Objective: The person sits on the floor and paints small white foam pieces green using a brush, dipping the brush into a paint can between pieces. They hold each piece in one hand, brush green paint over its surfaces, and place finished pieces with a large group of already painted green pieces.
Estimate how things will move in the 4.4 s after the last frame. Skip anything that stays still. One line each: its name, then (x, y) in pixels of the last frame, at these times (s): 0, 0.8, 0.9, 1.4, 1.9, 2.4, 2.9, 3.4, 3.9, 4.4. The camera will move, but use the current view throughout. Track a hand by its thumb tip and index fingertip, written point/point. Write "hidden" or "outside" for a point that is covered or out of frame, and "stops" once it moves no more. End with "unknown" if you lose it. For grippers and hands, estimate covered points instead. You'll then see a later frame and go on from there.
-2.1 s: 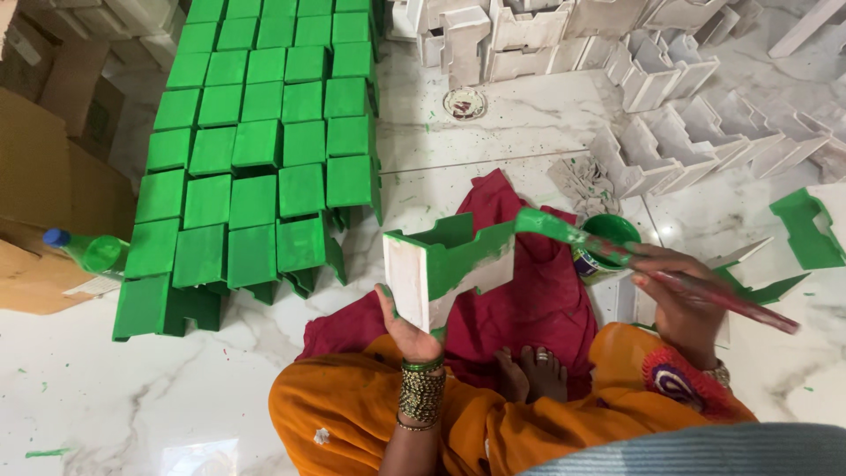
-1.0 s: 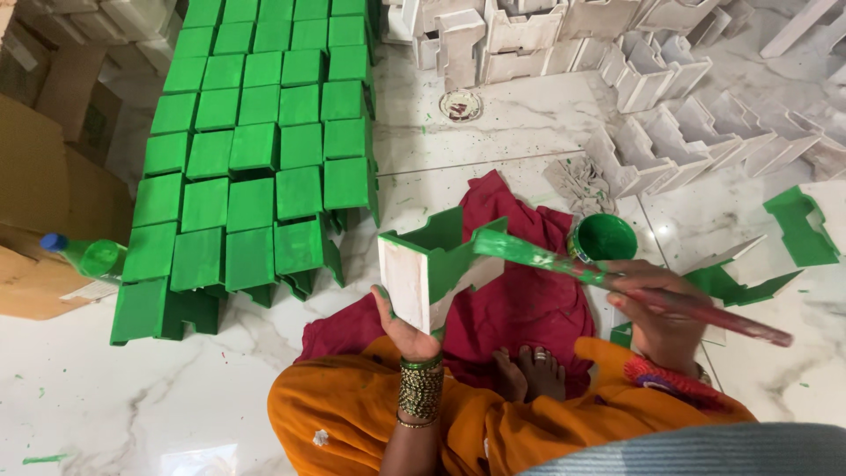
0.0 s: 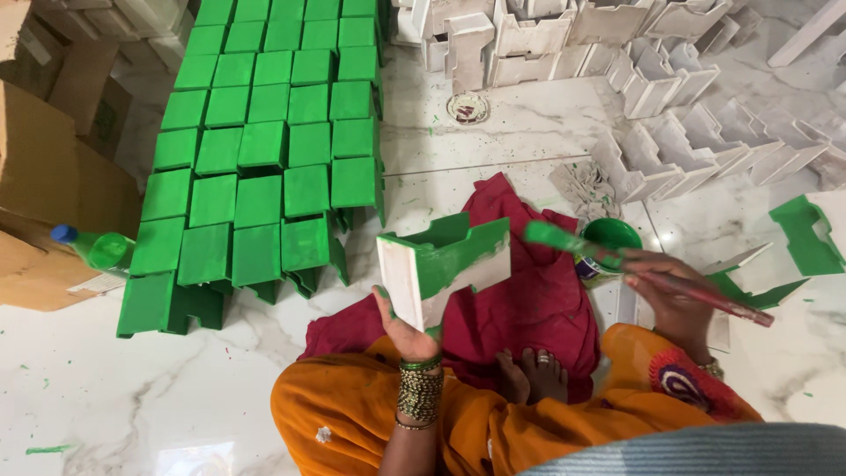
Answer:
red-handled paintbrush: (645, 272) (623, 256) (623, 255) (683, 275) (679, 274) (643, 281) (627, 273) (625, 274) (640, 260) (649, 261)
left hand: (372, 293)/(402, 265) (377, 297)/(406, 273) (379, 297)/(408, 273) (389, 298)/(417, 275) (391, 294)/(420, 270) (391, 290)/(420, 267) (389, 290)/(414, 268) (388, 292)/(414, 270) (379, 293)/(405, 273) (381, 292)/(407, 272)
right hand: (628, 281)/(634, 267) (605, 258)/(605, 248) (604, 257)/(605, 246) (667, 281)/(676, 267) (671, 279)/(681, 269) (654, 299)/(666, 282) (631, 289)/(642, 271) (630, 290)/(643, 271) (643, 274)/(656, 257) (647, 275)/(658, 263)

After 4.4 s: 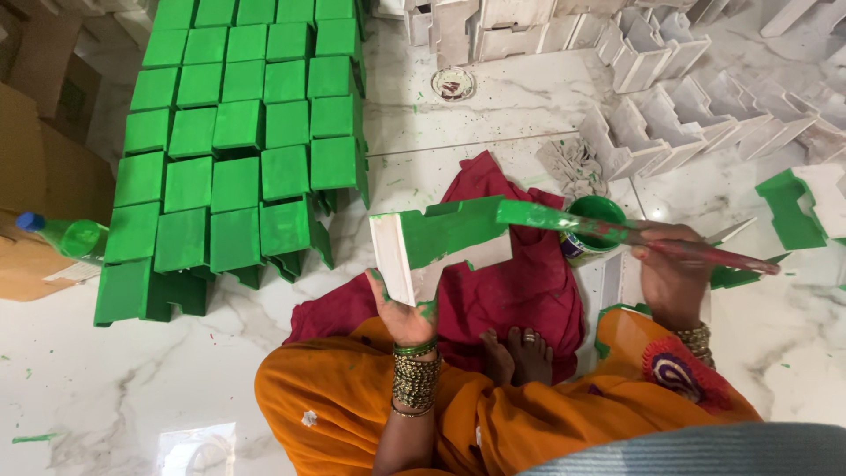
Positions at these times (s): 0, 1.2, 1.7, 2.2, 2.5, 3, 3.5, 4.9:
red-handled paintbrush: (634, 238) (640, 243) (617, 253) (627, 251) (604, 250) (610, 243) (628, 245) (628, 237)
left hand: (366, 275)/(392, 254) (369, 261)/(397, 234) (372, 258)/(403, 231) (370, 257)/(400, 230) (378, 261)/(408, 235) (381, 258)/(413, 233) (380, 258)/(412, 233) (367, 257)/(402, 230)
right hand: (632, 253)/(644, 240) (637, 256)/(651, 246) (610, 270)/(623, 251) (615, 264)/(630, 249) (593, 262)/(603, 245) (606, 259)/(621, 238) (617, 260)/(629, 239) (610, 246)/(620, 231)

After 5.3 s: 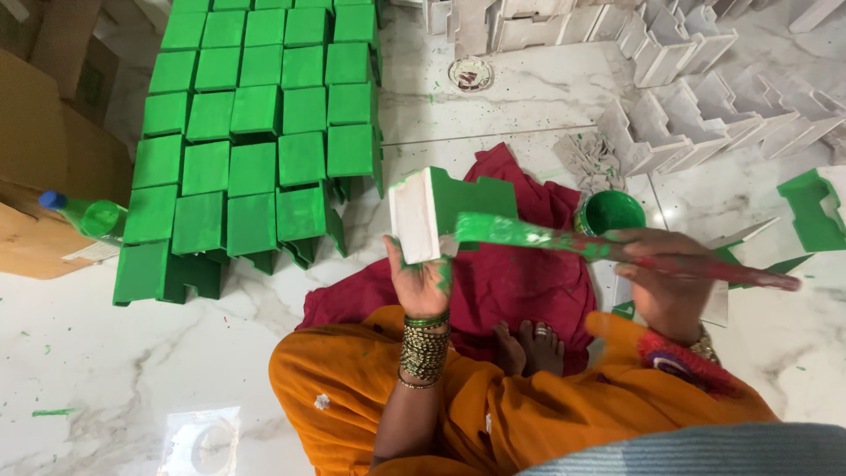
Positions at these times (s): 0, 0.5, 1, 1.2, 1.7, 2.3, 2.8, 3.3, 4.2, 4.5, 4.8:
red-handled paintbrush: (625, 254) (638, 250) (675, 247) (669, 236) (602, 235) (612, 237) (619, 235) (630, 244) (649, 257) (640, 253) (636, 253)
left hand: (382, 238)/(410, 216) (385, 239)/(418, 212) (386, 238)/(416, 213) (387, 241)/(416, 213) (395, 242)/(426, 214) (394, 242)/(428, 216) (393, 241)/(424, 216) (389, 243)/(422, 215) stops
right hand: (624, 271)/(638, 253) (631, 269)/(645, 251) (683, 253)/(699, 244) (695, 230)/(700, 224) (627, 237)/(624, 221) (634, 246)/(638, 228) (631, 240)/(636, 226) (635, 249)/(646, 234) (634, 268)/(654, 254) (629, 260)/(647, 247) (629, 261)/(646, 247)

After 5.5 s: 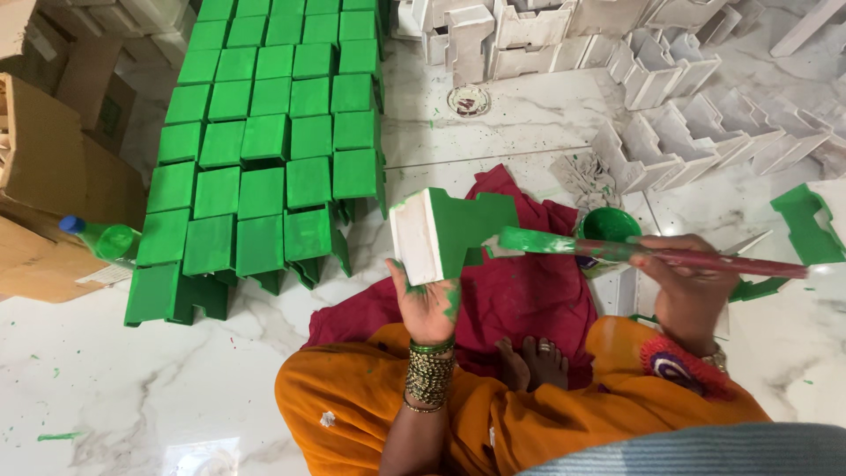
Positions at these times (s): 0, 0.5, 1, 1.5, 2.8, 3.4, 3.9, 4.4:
red-handled paintbrush: (650, 255) (648, 255) (643, 254) (636, 256) (640, 272) (629, 275) (638, 270) (654, 261)
left hand: (385, 262)/(413, 236) (381, 265)/(408, 239) (379, 269)/(407, 245) (373, 269)/(397, 246) (371, 266)/(395, 242) (372, 268)/(399, 242) (369, 267)/(396, 241) (364, 270)/(381, 251)
right hand: (639, 256)/(648, 254) (639, 261)/(635, 261) (629, 256)/(637, 249) (627, 262)/(635, 255) (627, 280)/(642, 264) (620, 283)/(635, 264) (624, 273)/(636, 260) (642, 261)/(652, 252)

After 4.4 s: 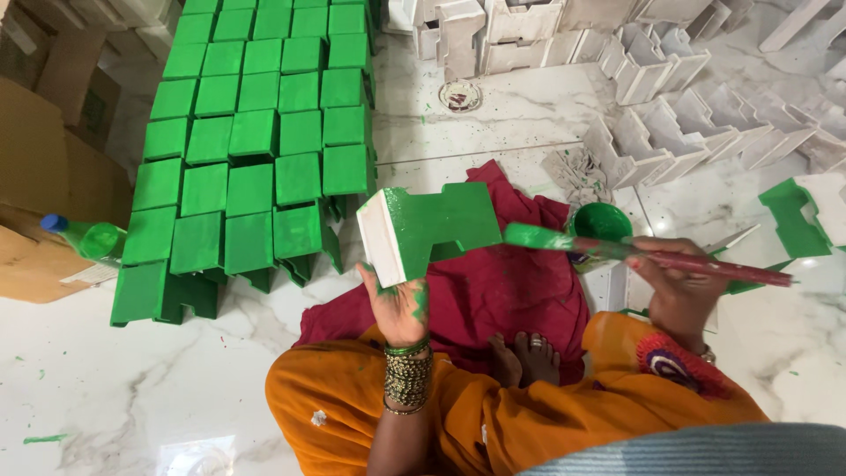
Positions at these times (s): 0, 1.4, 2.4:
partly green-painted white foam holder: (426, 229) (425, 229) (402, 256)
red-handled paintbrush: (645, 257) (630, 244) (691, 230)
left hand: (356, 268)/(373, 249) (353, 274)/(375, 259) (362, 288)/(382, 249)
right hand: (633, 257)/(644, 248) (651, 247)/(652, 235) (733, 249)/(727, 247)

